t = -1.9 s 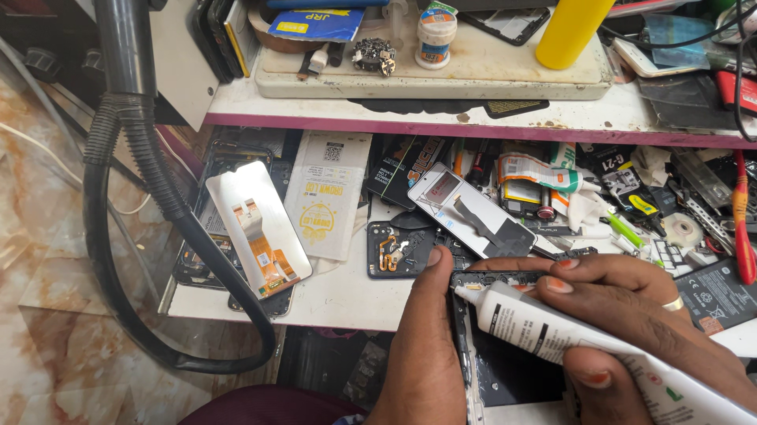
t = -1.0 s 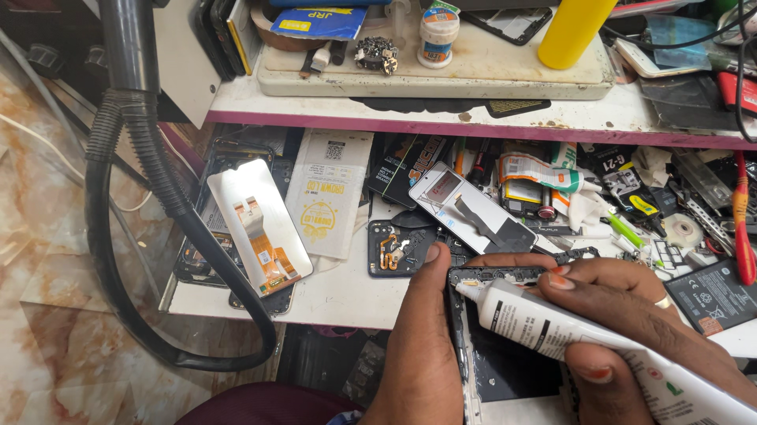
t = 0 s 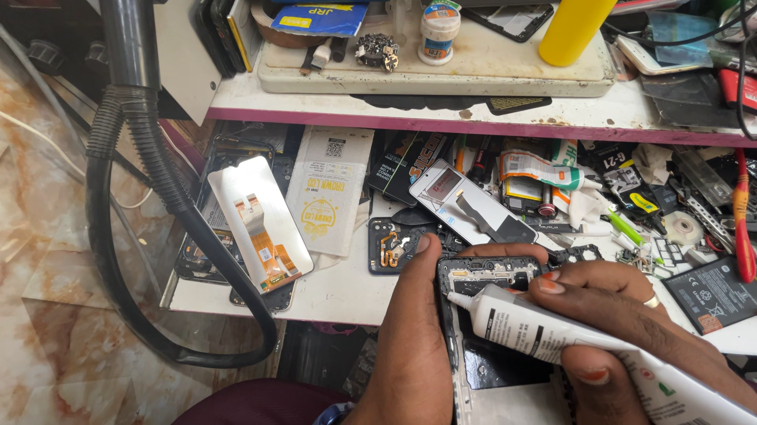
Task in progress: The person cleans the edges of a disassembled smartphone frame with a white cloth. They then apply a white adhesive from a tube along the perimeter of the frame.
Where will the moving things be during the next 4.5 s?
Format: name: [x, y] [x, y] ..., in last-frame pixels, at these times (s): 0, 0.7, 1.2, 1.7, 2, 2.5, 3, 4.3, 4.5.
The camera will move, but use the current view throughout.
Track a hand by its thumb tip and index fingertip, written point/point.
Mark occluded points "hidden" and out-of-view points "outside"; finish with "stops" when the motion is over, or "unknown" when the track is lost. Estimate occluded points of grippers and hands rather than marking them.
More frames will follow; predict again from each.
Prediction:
smartphone frame: [500, 366] [493, 366] [488, 369] [480, 354] [475, 352] [466, 346] [473, 349] [471, 340] [471, 340]
white adhesive tube: [591, 351] [585, 355] [581, 361] [571, 369] [565, 376] [561, 381] [567, 371] [571, 363] [571, 361]
left hand: [426, 239]/[531, 251] [418, 238]/[523, 250] [412, 236]/[518, 245] [398, 229]/[509, 241] [393, 226]/[503, 237] [386, 222]/[491, 230] [392, 226]/[497, 236] [389, 219]/[494, 237] [392, 218]/[496, 237]
right hand: [571, 348]/[548, 295] [567, 351]/[539, 299] [559, 365]/[533, 302] [555, 376]/[527, 312] [541, 391]/[514, 321] [533, 388]/[506, 322] [546, 375]/[516, 313] [560, 360]/[528, 305] [561, 365]/[526, 304]

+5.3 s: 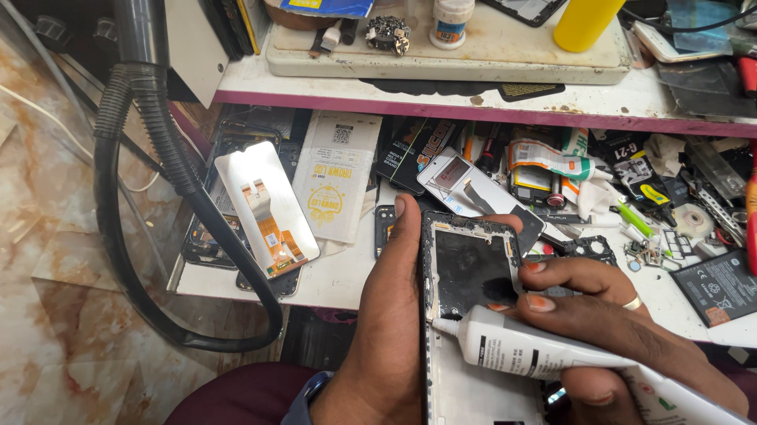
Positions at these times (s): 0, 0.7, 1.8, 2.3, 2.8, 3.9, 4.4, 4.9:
smartphone frame: [479, 327] [475, 326] [467, 326] [462, 325] [460, 318] stops
white adhesive tube: [580, 359] [578, 372] [552, 399] [537, 411] [481, 414] outside hidden hidden
left hand: [398, 203]/[507, 225] [396, 202]/[502, 226] [387, 200]/[498, 221] [380, 198]/[494, 218] [379, 194]/[491, 214] [375, 193]/[486, 211] stops
right hand: [577, 367]/[535, 304] [579, 384]/[529, 312] [549, 394]/[511, 349] [548, 406]/[510, 372] [525, 405]/[506, 385] outside/[511, 412] outside/[520, 409] [600, 419]/[568, 415]

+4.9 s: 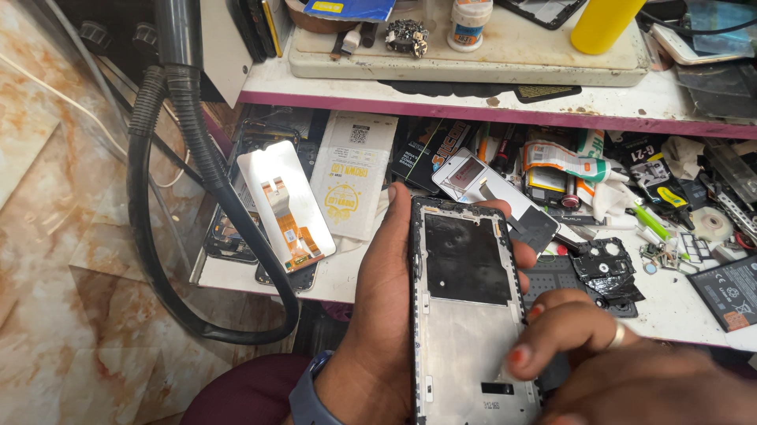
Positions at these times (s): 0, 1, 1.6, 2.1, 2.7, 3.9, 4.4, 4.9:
smartphone frame: [470, 313] [617, 341] [634, 353] [585, 320] [560, 297] [532, 297] [570, 292] [654, 309]
left hand: [390, 189]/[499, 208] [434, 222]/[503, 218] [572, 318]/[571, 278] [666, 353]/[579, 234] [556, 296]/[527, 219] [515, 326]/[491, 233] [596, 348]/[524, 217] [684, 387]/[587, 233]
right hand: [613, 420]/[581, 415] outside/[705, 258] outside outside/[746, 259] outside outside outside outside

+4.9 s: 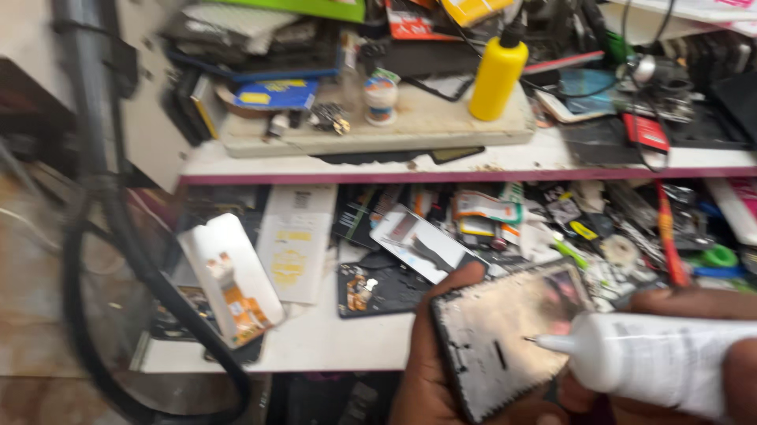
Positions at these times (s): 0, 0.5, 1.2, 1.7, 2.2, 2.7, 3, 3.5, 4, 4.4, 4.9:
smartphone frame: [520, 336] [529, 330] [525, 332] [522, 329] [521, 330] [520, 332] [517, 332] [517, 327] [513, 327] [510, 325] [506, 322]
white adhesive tube: [668, 360] [571, 368] [551, 366] [549, 364] [547, 364] [549, 371] [549, 370] [544, 383] [545, 374] stops
left hand: [545, 402]/[469, 276] [531, 384]/[467, 276] [546, 395]/[467, 278] [549, 396]/[468, 276] [544, 399]/[464, 275] [545, 402]/[466, 279] [541, 403]/[464, 276] [534, 401]/[461, 272] [524, 403]/[458, 271] [523, 403]/[458, 269] [517, 396]/[456, 267]
right hand: [664, 315]/[648, 317] [589, 340]/[556, 339] [585, 350]/[551, 341] [582, 354]/[547, 342] [578, 360]/[541, 342] [571, 366]/[532, 344] [569, 369]/[531, 343] [564, 374]/[526, 343] [576, 384]/[534, 347] [567, 389]/[526, 349] [567, 397]/[525, 349]

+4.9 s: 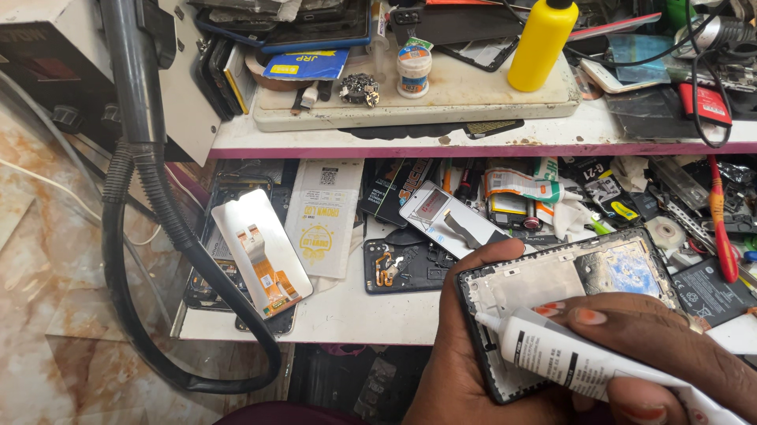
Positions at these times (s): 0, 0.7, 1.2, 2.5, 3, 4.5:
smartphone frame: [565, 309] [562, 308] [556, 305] [547, 299] [543, 296] [539, 296]
white adhesive tube: [603, 369] [602, 381] [597, 386] [591, 397] [592, 400] [590, 403]
left hand: [575, 388]/[509, 248] [565, 390]/[506, 245] [565, 375]/[502, 242] [555, 384]/[487, 234] [547, 380]/[482, 232] [552, 370]/[483, 231]
right hand: [637, 396]/[587, 340] [630, 402]/[577, 338] [624, 399]/[573, 331] [609, 386]/[565, 334] [615, 395]/[563, 344] [616, 402]/[563, 343]

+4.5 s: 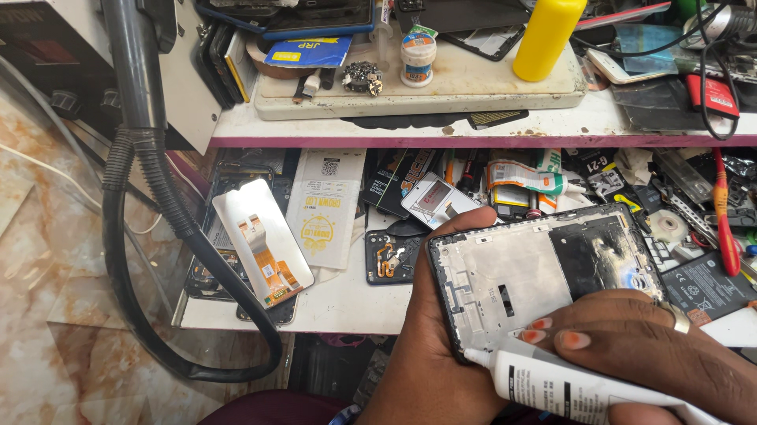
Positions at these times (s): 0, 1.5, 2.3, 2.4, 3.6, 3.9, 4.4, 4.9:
smartphone frame: [544, 284] [516, 328] [491, 334] [490, 338] [487, 341] stops
white adhesive tube: [594, 393] hidden outside outside outside outside outside outside
left hand: [556, 359]/[488, 218] [424, 257]/[512, 245] [446, 245]/[519, 273] [448, 247]/[517, 278] [455, 250]/[517, 288] [453, 254]/[518, 276] stops
right hand: [620, 392]/[568, 333] outside/[679, 315] [562, 386]/[538, 398] [568, 399]/[540, 404] [576, 417]/[540, 418] [571, 424]/[533, 423] [563, 423]/[528, 418] [542, 411]/[506, 404]

